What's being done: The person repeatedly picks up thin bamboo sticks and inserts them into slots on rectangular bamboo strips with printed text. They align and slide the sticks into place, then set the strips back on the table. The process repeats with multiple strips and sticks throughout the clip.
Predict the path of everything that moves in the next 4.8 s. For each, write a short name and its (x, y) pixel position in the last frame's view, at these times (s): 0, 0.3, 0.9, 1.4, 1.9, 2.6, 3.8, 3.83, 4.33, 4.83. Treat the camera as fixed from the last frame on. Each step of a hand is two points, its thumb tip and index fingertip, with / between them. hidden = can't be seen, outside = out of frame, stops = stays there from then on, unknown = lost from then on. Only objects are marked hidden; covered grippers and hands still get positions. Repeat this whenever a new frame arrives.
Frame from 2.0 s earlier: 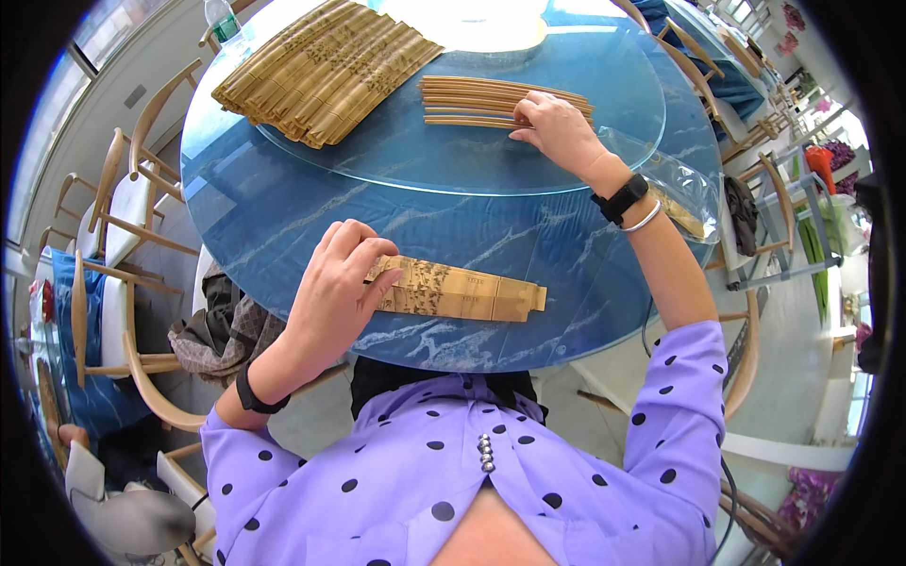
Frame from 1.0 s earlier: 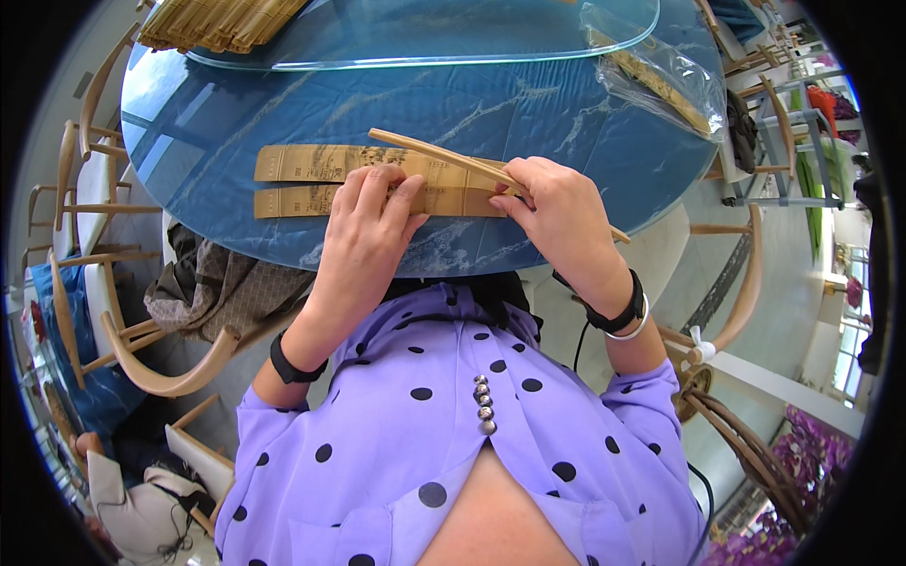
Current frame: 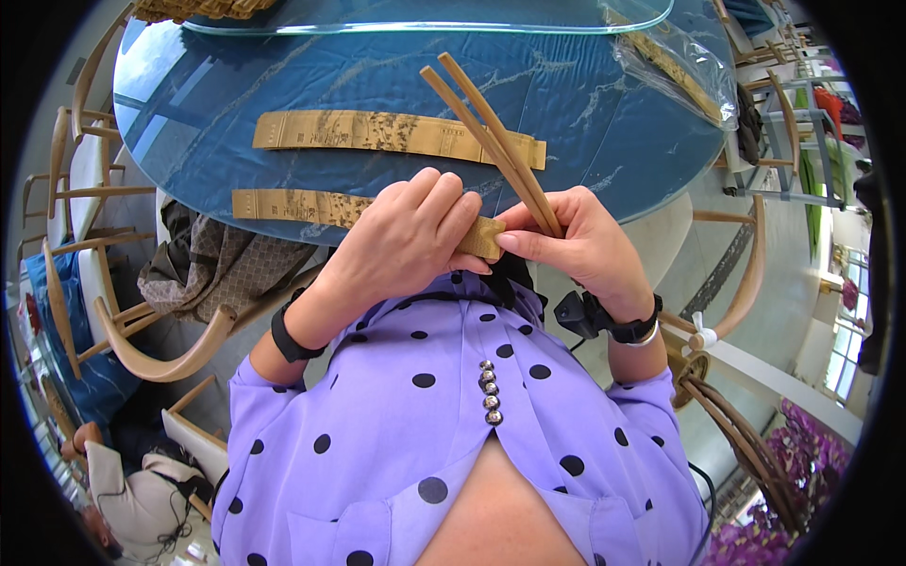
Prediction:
printed brown paper chopstick sleeve: (365, 214) (369, 212) (364, 204) (348, 193) (336, 183) (341, 182) (336, 168) (336, 168) (327, 164) (348, 124)
pair of bamboo chopsticks: (512, 167) (506, 170) (504, 173) (534, 170) (580, 208) (561, 224) (552, 201) (553, 200) (543, 200) (533, 192)
left hand: (485, 268)/(464, 204) (489, 256)/(460, 223) (474, 224)/(452, 223) (458, 223)/(452, 188) (458, 204)/(432, 178) (461, 215)/(440, 191) (438, 156)/(430, 156) (436, 157)/(430, 157) (422, 154)/(434, 145) (407, 180)/(399, 167)
right hand: (500, 241)/(488, 230) (494, 246)/(490, 235) (491, 229)/(486, 221) (533, 214)/(553, 197) (587, 220)/(589, 187) (575, 232)/(565, 217) (528, 211)/(533, 172) (527, 211)/(532, 173) (519, 207)/(521, 172) (509, 204)/(520, 177)

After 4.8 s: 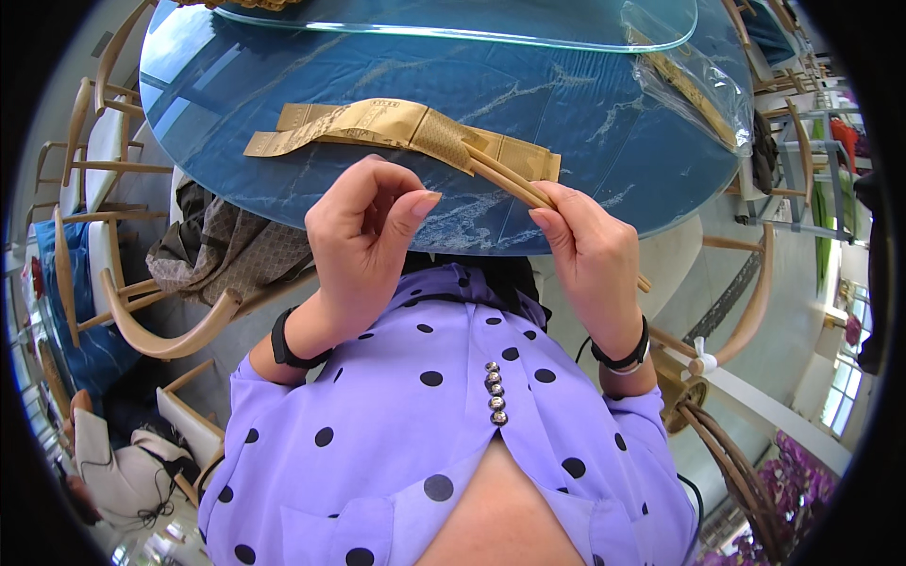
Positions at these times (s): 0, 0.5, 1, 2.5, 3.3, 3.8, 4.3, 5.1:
printed brown paper chopstick sleeve: (371, 120) (362, 54) (271, 88) (319, 97) (290, 94) (314, 95) (313, 110) (323, 119)
pair of bamboo chopsticks: (545, 202) (508, 194) (446, 177) (460, 200) (455, 178) (458, 179) (462, 191) (459, 194)
left hand: (424, 178)/(417, 166) (436, 118)/(476, 131) (316, 108)/(371, 110) (358, 122)/(400, 127) (354, 121)/(396, 118) (362, 130)/(404, 137) (340, 127)/(389, 128) (325, 120)/(371, 121)
right hand: (521, 212)/(534, 186) (501, 213)/(514, 185) (535, 256)/(538, 241) (524, 279)/(533, 238) (561, 265)/(551, 242) (555, 265)/(546, 246) stops

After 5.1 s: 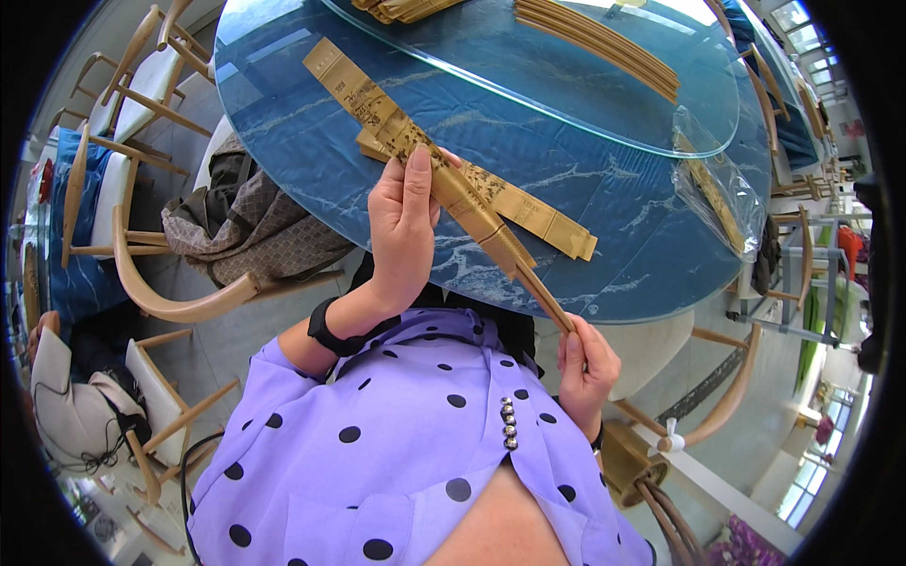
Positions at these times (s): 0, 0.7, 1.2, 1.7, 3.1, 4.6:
printed brown paper chopstick sleeve: (415, 150) (435, 162) (438, 169) (452, 168) (452, 174) (443, 196)
left hand: (418, 153)/(456, 167) (439, 171)/(477, 181) (432, 167)/(473, 182) (445, 172)/(485, 189) (431, 161)/(454, 186) (427, 148)/(455, 188)
right hand: (569, 331)/(563, 313) (562, 329)/(557, 310) (561, 327)/(554, 310) (565, 327)/(555, 308) (565, 330)/(554, 311) (499, 355)/(516, 340)

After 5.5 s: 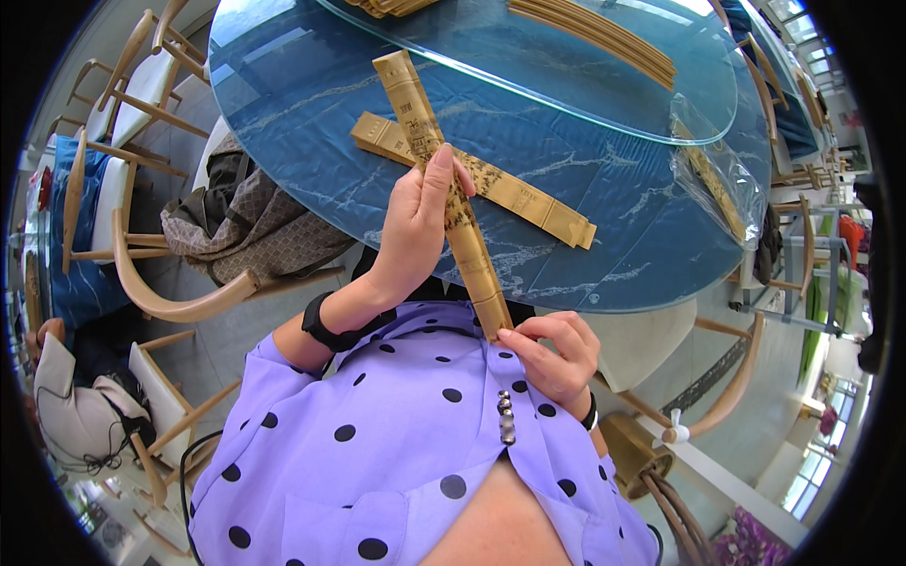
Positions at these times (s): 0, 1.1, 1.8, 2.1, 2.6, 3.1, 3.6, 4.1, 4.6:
printed brown paper chopstick sleeve: (447, 191) (462, 194) (470, 174) (483, 101) outside outside hidden hidden hidden
left hand: (440, 149)/(469, 196) (465, 152)/(475, 200) (458, 150)/(488, 168) (476, 103)/(492, 129) outside outside (413, 173)/(418, 141) (430, 201)/(437, 181) (449, 203)/(458, 187)
right hand: (509, 347)/(504, 329) (499, 343)/(505, 330) (569, 263)/(573, 218) (570, 213)/(577, 157) (574, 161)/(581, 139) (616, 63)/(620, 51) (593, 48)/(604, 25) (592, 62)/(603, 34) (570, 53)/(574, 42)

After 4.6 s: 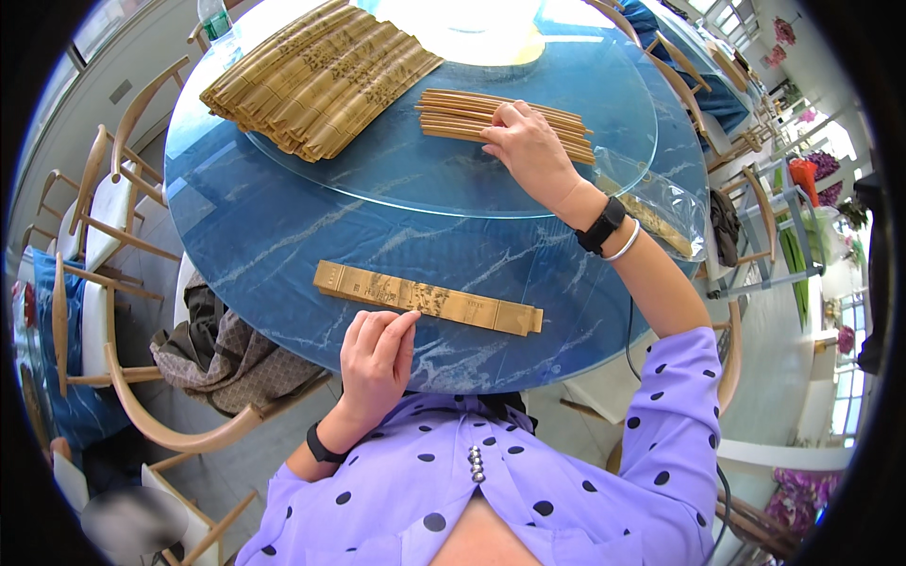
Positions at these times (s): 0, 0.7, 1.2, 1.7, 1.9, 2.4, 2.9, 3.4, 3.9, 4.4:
single bamboo chopstick: (504, 143) (512, 163) (564, 107) (495, 147) (495, 148) hidden hidden hidden hidden hidden
pair of bamboo chopsticks: hidden hidden hidden hidden hidden (504, 141) (512, 155) (531, 383) (582, 348) (566, 329)
left hand: (409, 327)/(413, 314) (407, 324)/(410, 312) (404, 325)/(408, 314) (406, 325)/(409, 313) (407, 324)/(409, 314) (413, 327)/(414, 318) (419, 335)/(424, 329) (461, 388)/(442, 374) (461, 332)/(474, 288) (450, 316)/(459, 294)
right hand: (487, 149)/(488, 136) (470, 155)/(481, 147) (609, 108)/(604, 104) (555, 164)/(554, 161) (551, 174)/(558, 168) (515, 151)/(518, 136) (525, 157)/(522, 150) (508, 393)/(520, 387) (554, 349)/(568, 344) (540, 332)/(551, 327)

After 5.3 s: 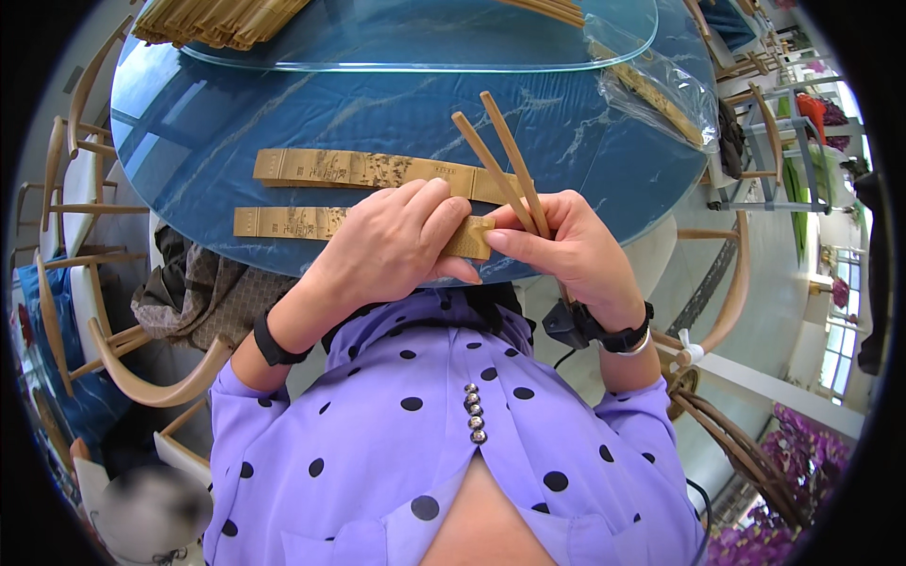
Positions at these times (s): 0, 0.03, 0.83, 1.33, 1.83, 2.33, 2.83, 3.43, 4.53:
pair of bamboo chopsticks: (529, 212) (529, 212) (518, 215) (519, 216) (579, 226) (589, 231) (564, 223) (570, 233) (498, 244)
printed brown paper chopstick sleeve: (361, 225) (361, 225) (365, 234) (363, 231) (344, 221) (339, 221) (338, 225) (342, 228) (324, 150)
left hand: (480, 279)/(458, 211) (481, 283)/(455, 216) (473, 279)/(462, 223) (476, 267)/(462, 227) (454, 247)/(434, 194) (455, 246)/(423, 198) (468, 239)/(444, 197) (439, 192)/(453, 181) (395, 207)/(413, 219)
right hand: (495, 235)/(480, 237) (493, 236)/(479, 237) (483, 248)/(478, 242) (477, 248)/(474, 239) (542, 252)/(571, 207) (539, 247)/(563, 199) (518, 239)/(540, 212) (524, 249)/(547, 217) (461, 251)/(477, 215)

